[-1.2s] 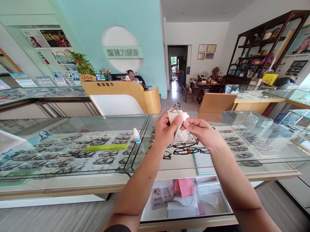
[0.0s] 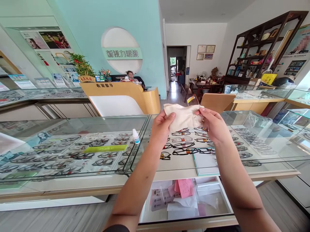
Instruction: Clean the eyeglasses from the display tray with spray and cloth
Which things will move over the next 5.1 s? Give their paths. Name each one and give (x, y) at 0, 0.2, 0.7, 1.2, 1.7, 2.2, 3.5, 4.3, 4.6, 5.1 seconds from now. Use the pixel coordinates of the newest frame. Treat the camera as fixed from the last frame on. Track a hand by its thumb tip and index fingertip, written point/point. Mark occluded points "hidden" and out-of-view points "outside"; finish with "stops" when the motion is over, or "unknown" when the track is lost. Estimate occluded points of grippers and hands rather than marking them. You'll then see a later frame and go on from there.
cream cleaning cloth: (182, 117) (178, 121) (171, 122) (169, 122) (156, 122) (150, 123) (153, 121) (152, 119) (152, 119) (150, 121)
thin pinkish-brown eyeglasses: (198, 110) (204, 111) (189, 122) (189, 122) (183, 117) (178, 114) (184, 108) (183, 109) stops
left hand: (176, 113)/(176, 110) (175, 114)/(168, 104) (183, 132)/(179, 107) (185, 129)/(176, 114) (177, 124)/(158, 107) (175, 124)/(151, 103) (173, 121)/(155, 104) (174, 120)/(155, 101) (173, 120)/(153, 101) (177, 122)/(148, 104)
right hand: (200, 107)/(197, 114) (206, 106)/(202, 113) (196, 122)/(197, 132) (207, 110)/(202, 112) (224, 110)/(219, 124) (191, 126)/(202, 107) (200, 119)/(210, 102) (199, 122)/(212, 102) (198, 124)/(215, 102) (195, 121)/(206, 100)

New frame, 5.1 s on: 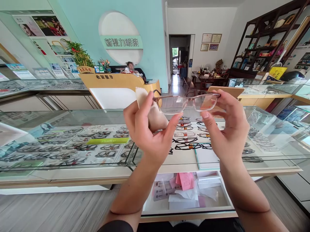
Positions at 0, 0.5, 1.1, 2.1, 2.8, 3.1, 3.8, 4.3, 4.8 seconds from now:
cream cleaning cloth: (154, 114) (156, 115) (162, 111) (157, 114) (159, 110) (161, 112) (162, 112) (162, 114) (165, 115)
thin pinkish-brown eyeglasses: (188, 102) (190, 103) (190, 103) (189, 105) (185, 107) (189, 109) (191, 110) (192, 110) (199, 108)
left hand: (184, 116)/(152, 94) (182, 115)/(157, 95) (180, 113)/(164, 93) (179, 113)/(157, 94) (178, 114)/(155, 93) (182, 115)/(157, 96) (183, 117)/(159, 95) (184, 117)/(162, 94) (186, 117)/(168, 97)
right hand: (204, 116)/(218, 92) (204, 115)/(214, 94) (205, 118)/(227, 94) (203, 116)/(214, 100) (208, 118)/(221, 99) (225, 111)/(223, 102) (226, 111)/(220, 105) (227, 111)/(222, 104) (237, 107)/(233, 101)

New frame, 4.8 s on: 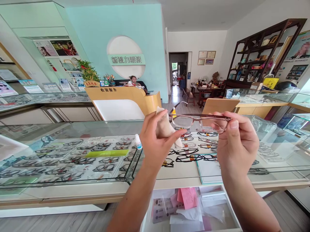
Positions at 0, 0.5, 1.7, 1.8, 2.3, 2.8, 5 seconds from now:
cream cleaning cloth: (166, 128) (167, 125) (193, 162) (193, 161) (182, 204) (188, 206) hidden
thin pinkish-brown eyeglasses: (197, 121) (191, 122) (205, 134) (203, 129) (216, 137) (212, 145) hidden
left hand: (186, 129)/(169, 112) (185, 129)/(171, 113) (190, 122)/(194, 128) (192, 121)/(200, 133) (192, 178)/(193, 193) (199, 184)/(198, 200) outside
right hand: (231, 121)/(227, 115) (221, 118)/(215, 115) (197, 139)/(195, 127) (196, 136)/(197, 127) (216, 142)/(214, 140) (216, 150)/(213, 147) (206, 146)/(206, 145)

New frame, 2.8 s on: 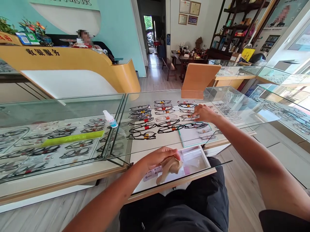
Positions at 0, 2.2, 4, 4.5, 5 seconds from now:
cream cleaning cloth: (169, 168) hidden hidden (152, 131) (154, 131)
dark red-framed eyeglasses: hidden (185, 116) (181, 125) (187, 108) (182, 115)
left hand: (179, 150)/(178, 161) (247, 184)/(256, 199) unknown
right hand: (194, 120)/(192, 117) (185, 116)/(186, 115) (181, 124)/(183, 124) (190, 109)/(189, 111) (185, 115)/(185, 118)

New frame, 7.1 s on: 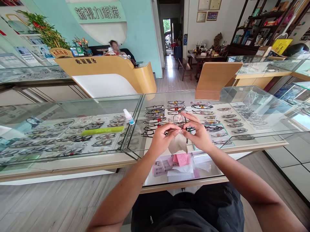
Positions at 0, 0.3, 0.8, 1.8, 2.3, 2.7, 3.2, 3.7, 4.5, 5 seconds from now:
cream cleaning cloth: (178, 144) (177, 144) (178, 143) (184, 143) (182, 145) (181, 141) (180, 138) (179, 150) (123, 133) (119, 129)
dark red-framed eyeglasses: (181, 127) (179, 126) (180, 127) (182, 123) (182, 123) (184, 122) (187, 121) (179, 126) (190, 126) (191, 126)
left hand: (181, 130)/(181, 131) (180, 130)/(180, 130) (180, 130)/(180, 131) (184, 137)/(179, 136) (180, 138)/(176, 139) (174, 143)/(165, 140) (170, 135)/(162, 135) (184, 139)/(179, 139) (126, 117)/(117, 115) (123, 119)/(120, 117)
right hand: (181, 131)/(183, 133) (180, 131)/(182, 132) (182, 130)/(182, 132) (185, 128)/(186, 131) (185, 129)/(186, 131) (186, 126)/(189, 130) (190, 122)/(192, 127) (181, 131)/(183, 134) (192, 125)/(195, 128) (193, 126)/(195, 128)

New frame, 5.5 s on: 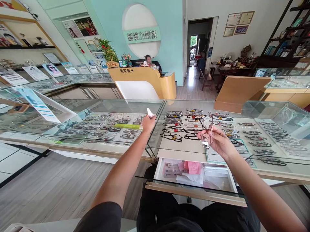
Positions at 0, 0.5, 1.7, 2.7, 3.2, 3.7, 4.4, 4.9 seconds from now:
cream cleaning cloth: (156, 126) (178, 127) hidden (137, 115) hidden hidden (125, 121) (178, 133)
dark red-framed eyeglasses: (207, 131) (209, 128) (198, 132) (203, 129) (202, 130) (203, 131) (203, 132) (205, 127)
small white spray bottle: (151, 115) (171, 113) (188, 135) (133, 102) (139, 116) (141, 121) stops
left hand: (156, 116)/(154, 116) (174, 116)/(173, 117) (196, 134)/(183, 140) (137, 104)/(134, 106) (144, 117)/(142, 120) (146, 121)/(143, 123) (122, 111)/(118, 105) (179, 116)/(176, 113)
right hand: (208, 132)/(210, 134) (210, 129)/(214, 130) (201, 133)/(203, 134) (206, 131)/(207, 132) (205, 132)/(207, 132) (206, 132)/(207, 132) (206, 134)/(207, 133) (207, 129)/(209, 130)

